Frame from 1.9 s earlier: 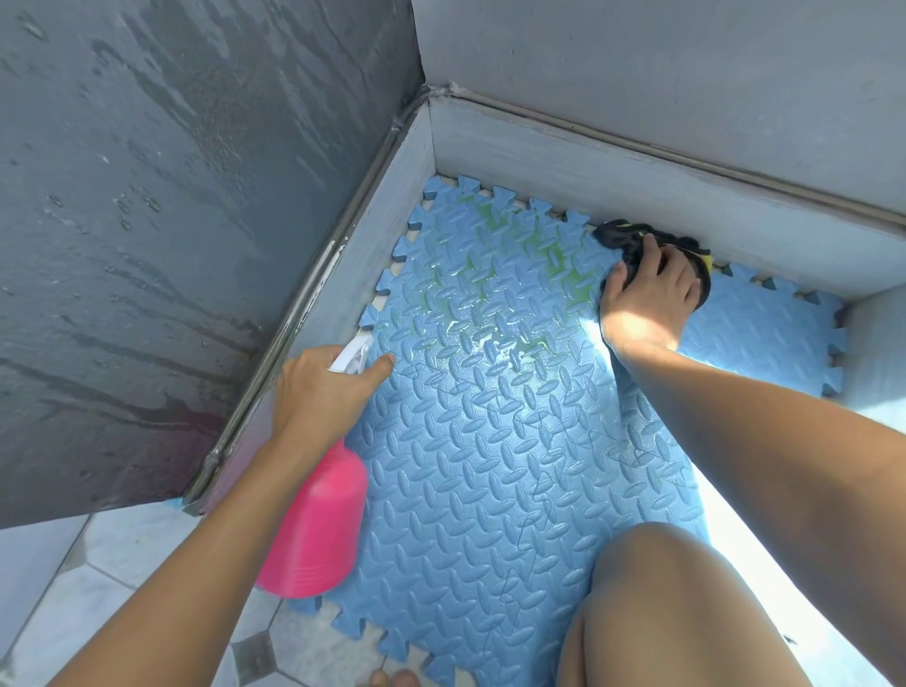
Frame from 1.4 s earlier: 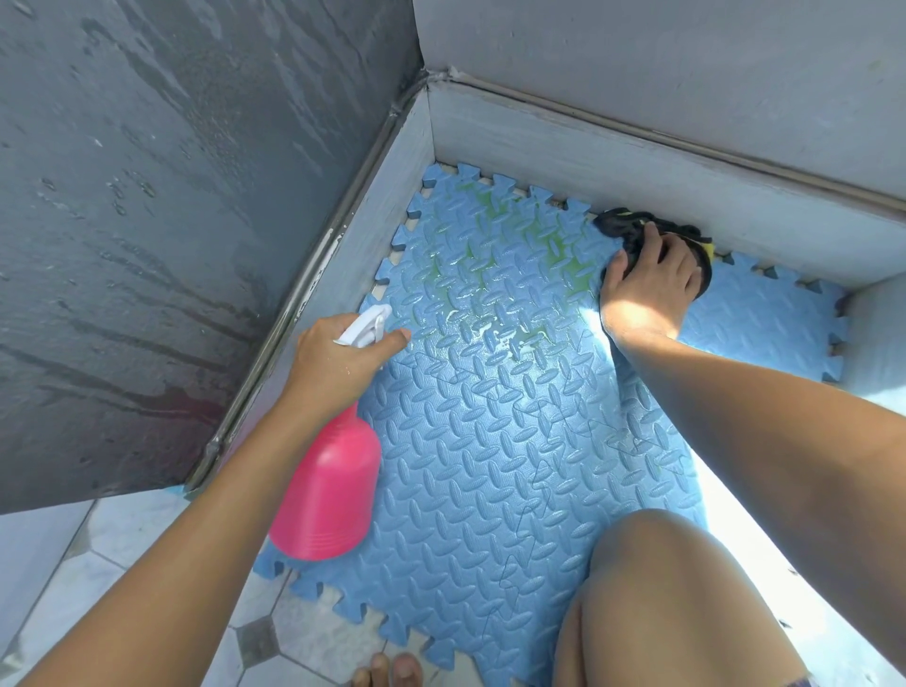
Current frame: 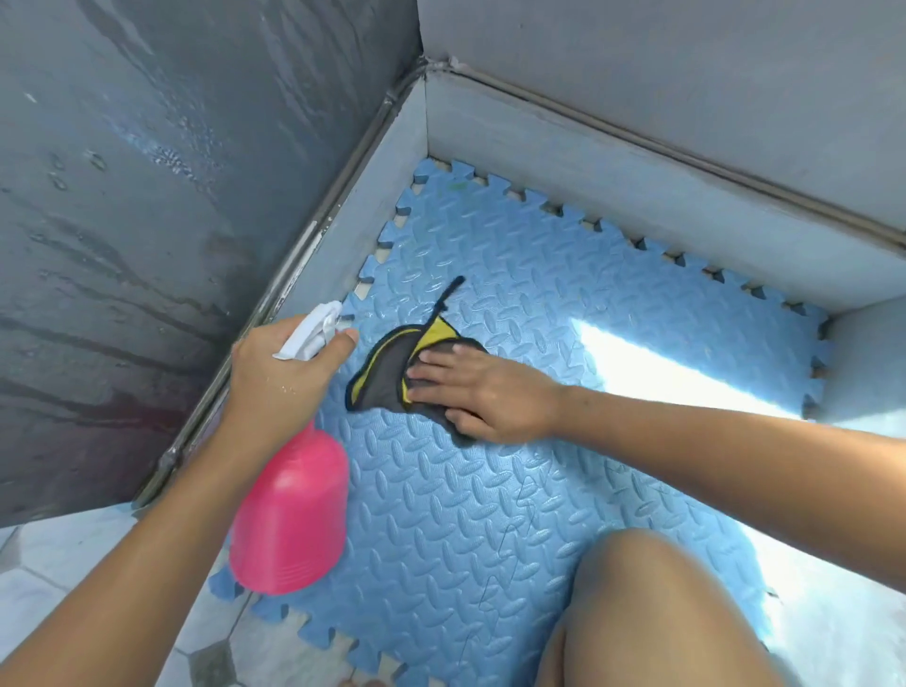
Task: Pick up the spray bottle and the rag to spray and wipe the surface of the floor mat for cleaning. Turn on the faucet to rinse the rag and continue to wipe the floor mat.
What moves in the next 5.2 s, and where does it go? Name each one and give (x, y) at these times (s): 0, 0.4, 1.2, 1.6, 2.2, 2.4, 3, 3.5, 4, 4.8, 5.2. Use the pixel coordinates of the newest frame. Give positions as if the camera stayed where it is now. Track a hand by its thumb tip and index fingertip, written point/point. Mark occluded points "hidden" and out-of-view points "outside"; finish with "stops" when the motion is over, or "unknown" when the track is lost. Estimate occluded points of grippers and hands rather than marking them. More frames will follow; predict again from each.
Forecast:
pink spray bottle: (293, 489) (291, 487) (271, 507) (276, 505) (275, 516) (276, 513) (264, 521) (166, 636) (119, 541) (62, 548) (62, 548)
black and yellow rag: (411, 368) (453, 178) (380, 300) (370, 305) (625, 290) (751, 338) (392, 406) (403, 272) (314, 444) (319, 481) (409, 334)
left hand: (349, 329)/(329, 354) (333, 323)/(319, 353) (290, 351)/(285, 371) (291, 347)/(294, 344) (291, 349)/(307, 348) (288, 354)/(296, 360) (284, 353)/(300, 363) (258, 476)/(260, 470) (345, 631)/(335, 615) outside unknown
right hand: (449, 410)/(416, 389) (447, 206)/(444, 173) (370, 367)/(352, 328) (390, 318)/(364, 297) (650, 316)/(663, 280) (766, 366)/(791, 348) (406, 420)/(386, 379) (401, 303)/(413, 265) (307, 482)/(309, 430) (338, 467)/(327, 471) (461, 268)/(429, 292)

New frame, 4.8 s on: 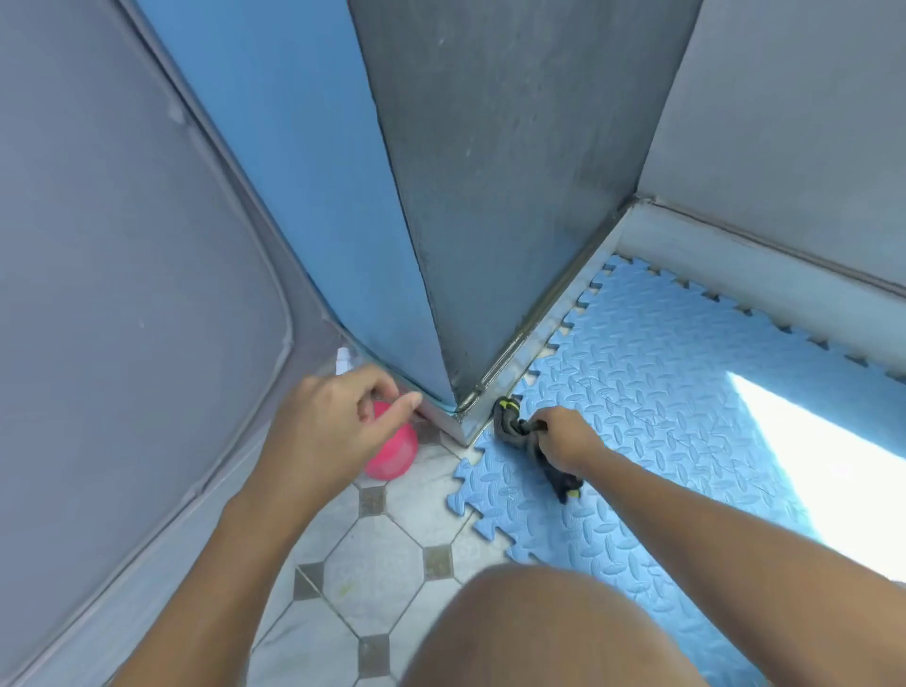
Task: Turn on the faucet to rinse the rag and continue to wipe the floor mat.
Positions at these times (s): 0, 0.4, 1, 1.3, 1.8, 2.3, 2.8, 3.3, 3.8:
black and yellow rag: (532, 442) (717, 286) outside outside (900, 56) (876, 62) (836, 162) (746, 446) (595, 441)
left hand: (421, 394)/(400, 389) outside outside outside outside outside outside (570, 395)/(552, 377) (544, 401)/(542, 380)
right hand: (550, 433)/(537, 437) (745, 263)/(729, 271) outside outside outside outside outside (751, 430)/(760, 415) (609, 477)/(605, 444)

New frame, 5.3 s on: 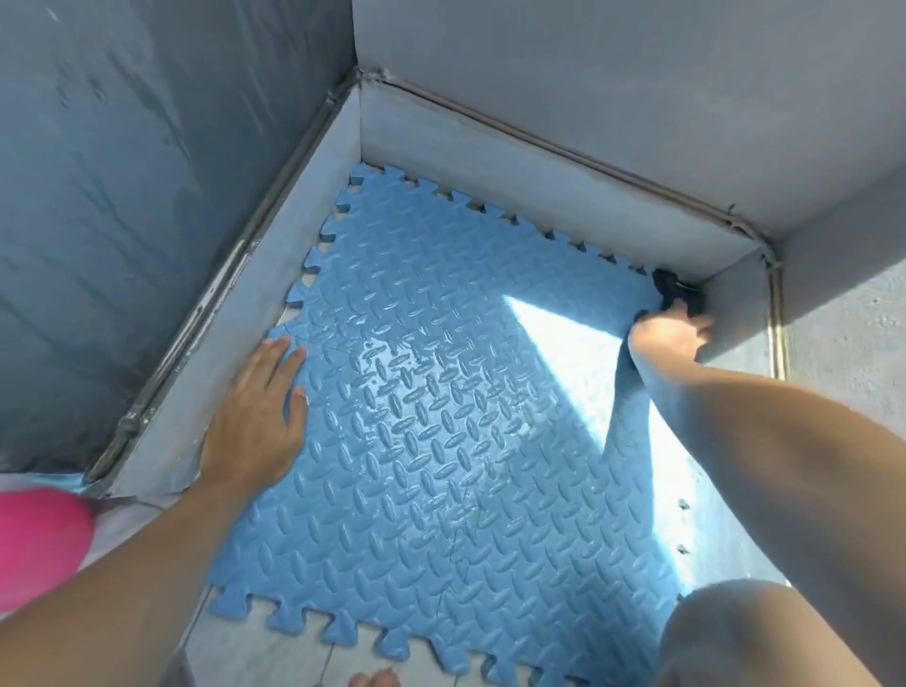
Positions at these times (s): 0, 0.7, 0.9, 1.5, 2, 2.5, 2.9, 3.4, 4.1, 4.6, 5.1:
black and yellow rag: (674, 297) (414, 373) (639, 324) (554, 591) (578, 518) (648, 370) (361, 471) (637, 309) (346, 210) (676, 316) (331, 346)
left hand: (296, 388)/(293, 352) (295, 388)/(293, 354) (293, 387)/(292, 352) (294, 386)/(290, 352) (294, 386)/(289, 353) (295, 385)/(289, 352) (294, 386)/(291, 352) (295, 386)/(292, 352) (294, 389)/(294, 356) (296, 387)/(294, 354) (156, 528)/(157, 472)
right hand: (652, 316)/(673, 312) (455, 393)/(437, 371) (644, 343)/(651, 326) (582, 578)/(570, 561) (616, 568)/(607, 556) (654, 382)/(658, 366) (398, 532)/(385, 511) (646, 319)/(657, 309) (329, 255)/(336, 243) (668, 336)/(676, 327) (324, 402)/(326, 383)

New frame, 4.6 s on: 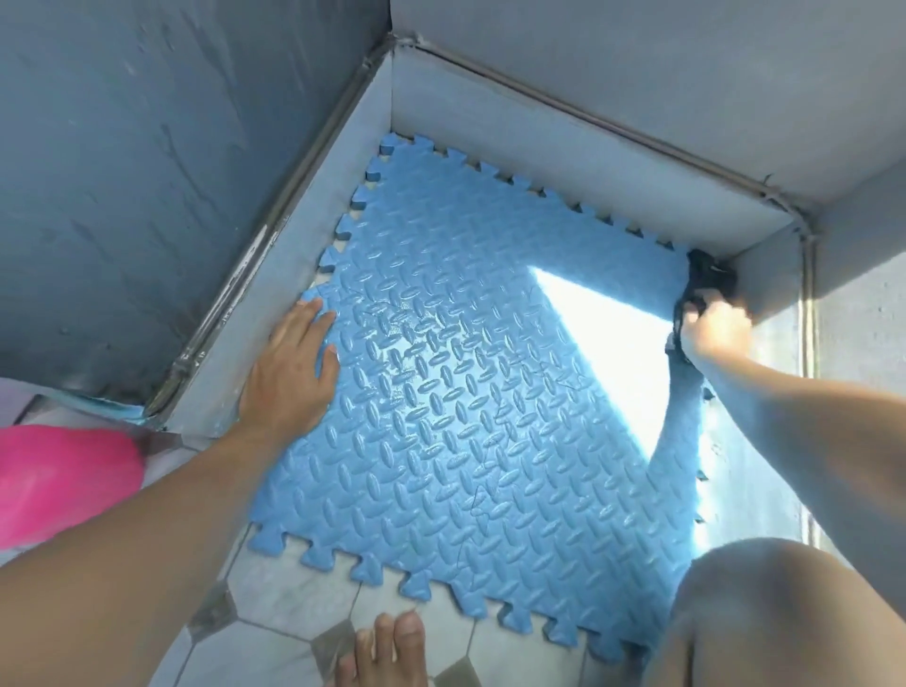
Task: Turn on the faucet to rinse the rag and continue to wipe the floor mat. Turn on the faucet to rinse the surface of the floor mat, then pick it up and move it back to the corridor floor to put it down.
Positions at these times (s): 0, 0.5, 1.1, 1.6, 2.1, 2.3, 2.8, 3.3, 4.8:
pink spray bottle: (57, 482) (57, 482) (57, 482) (57, 482) (57, 482) (57, 482) (57, 482) outside outside
black and yellow rag: (702, 290) (351, 321) (563, 295) (596, 227) (503, 221) (705, 286) (402, 354) (196, 497) hidden
blue foam floor mat: (495, 375) (495, 375) (495, 375) (495, 375) (495, 375) (495, 375) (495, 375) (495, 375) (542, 412)
left hand: (328, 346)/(326, 315) (207, 460)/(204, 414) (347, 360)/(335, 326) (368, 336)/(350, 300) (356, 335)/(345, 303) (358, 335)/(346, 303) (248, 469)/(214, 475) (37, 482)/outside (307, 350)/(283, 371)
right hand: (694, 310)/(702, 302) (355, 359)/(356, 342) (574, 300)/(581, 288) (558, 225)/(577, 224) (524, 248)/(528, 234) (688, 310)/(701, 307) (403, 395)/(397, 371) (153, 492)/(162, 497) outside

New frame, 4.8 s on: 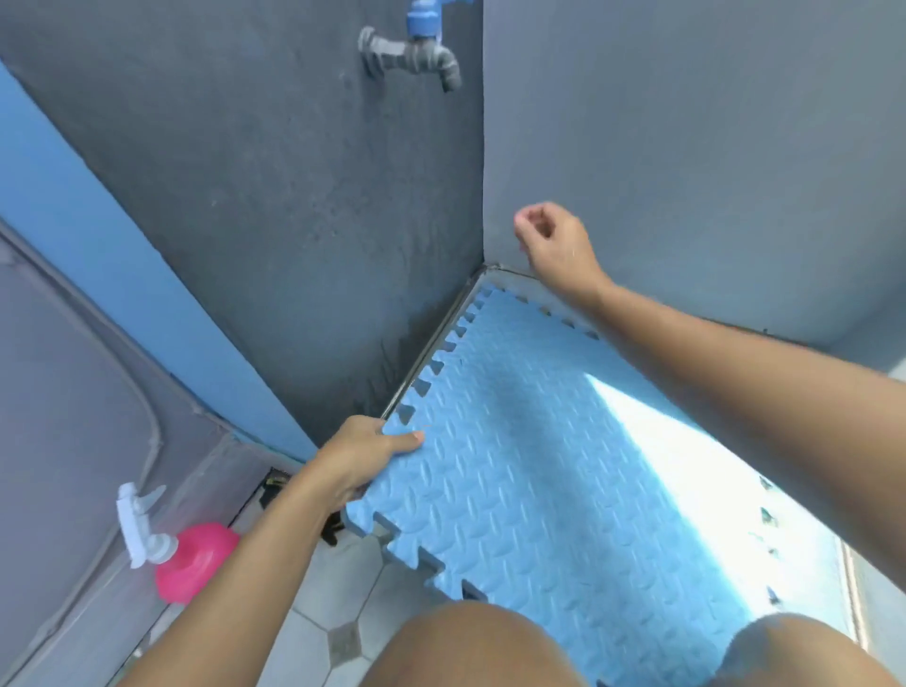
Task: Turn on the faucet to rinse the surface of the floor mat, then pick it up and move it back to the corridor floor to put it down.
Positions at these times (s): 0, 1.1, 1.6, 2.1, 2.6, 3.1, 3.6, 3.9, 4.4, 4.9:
blue foam floor mat: (573, 489) (451, 396) (461, 375) (445, 388) (436, 383) (449, 378) (449, 387) (445, 372) (482, 305) (477, 284)
blue faucet lever handle: (429, 11) (429, 11) (429, 11) (429, 11) (429, 11) (429, 11) (429, 11) outside outside outside
left hand: (440, 429)/(424, 445) (292, 249)/(299, 309) (283, 266)/(283, 323) (320, 301)/(302, 309) (312, 284)/(294, 300) (318, 284)/(301, 309) (313, 298)/(299, 323) (310, 301)/(296, 326) (327, 322)/(299, 313) unknown
right hand: (517, 224)/(514, 233) (521, 55)/(516, 49) (332, 480)/(365, 405) (434, 164)/(463, 151) (561, 350)/(585, 346) (483, 473)/(512, 435) (547, 81)/(509, 129) outside/(511, 37) (533, 108)/(517, 82) outside

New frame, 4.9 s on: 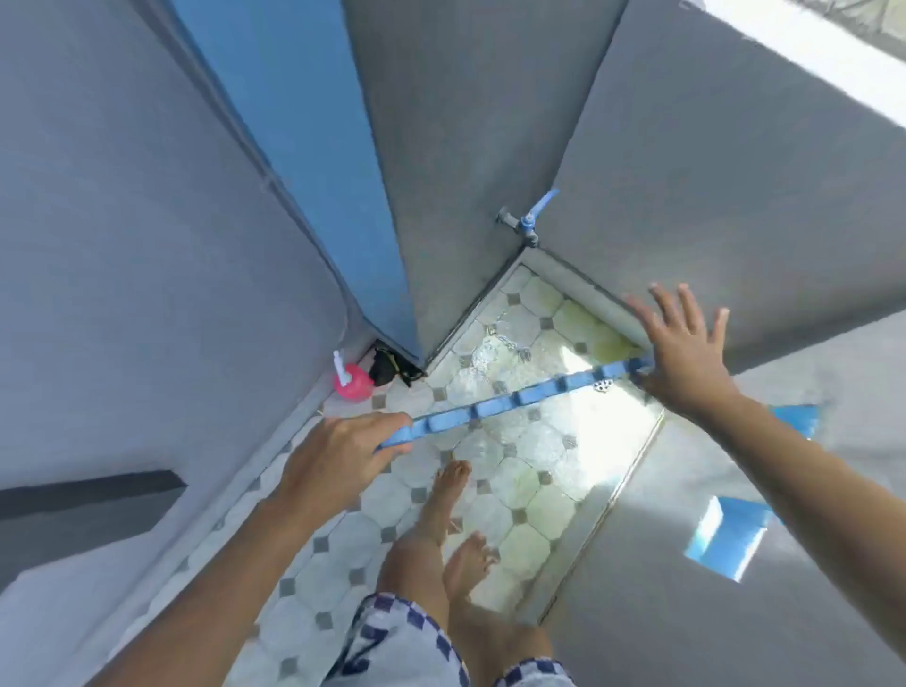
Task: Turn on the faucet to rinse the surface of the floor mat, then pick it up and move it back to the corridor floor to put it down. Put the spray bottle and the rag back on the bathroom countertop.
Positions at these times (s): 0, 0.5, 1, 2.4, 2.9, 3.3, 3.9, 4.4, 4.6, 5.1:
pink spray bottle: (351, 381) (351, 381) (351, 381) (351, 381) (351, 381) (355, 375) (360, 397) (326, 421) (380, 359) (694, 108)
black and yellow rag: (392, 367) (392, 367) (392, 367) (392, 367) (392, 367) (388, 367) (399, 391) (369, 368) (441, 301) (894, 72)
blue foam floor mat: (517, 398) (330, 512) (324, 615) (292, 665) (292, 665) (292, 665) (292, 665) (292, 665) (292, 665) hidden
left hand: (405, 447)/(404, 427) outside outside outside (286, 533)/(268, 539) (358, 389)/(329, 385) (350, 401)/(338, 401) (304, 426)/(284, 410) (360, 347)/(345, 311) outside
right hand: (632, 380)/(628, 302) (232, 512)/(222, 509) outside (190, 682)/(171, 684) (354, 478)/(352, 475) (398, 376)/(395, 377) (379, 381)/(397, 380) (344, 380)/(353, 364) (439, 297)/(439, 289) outside

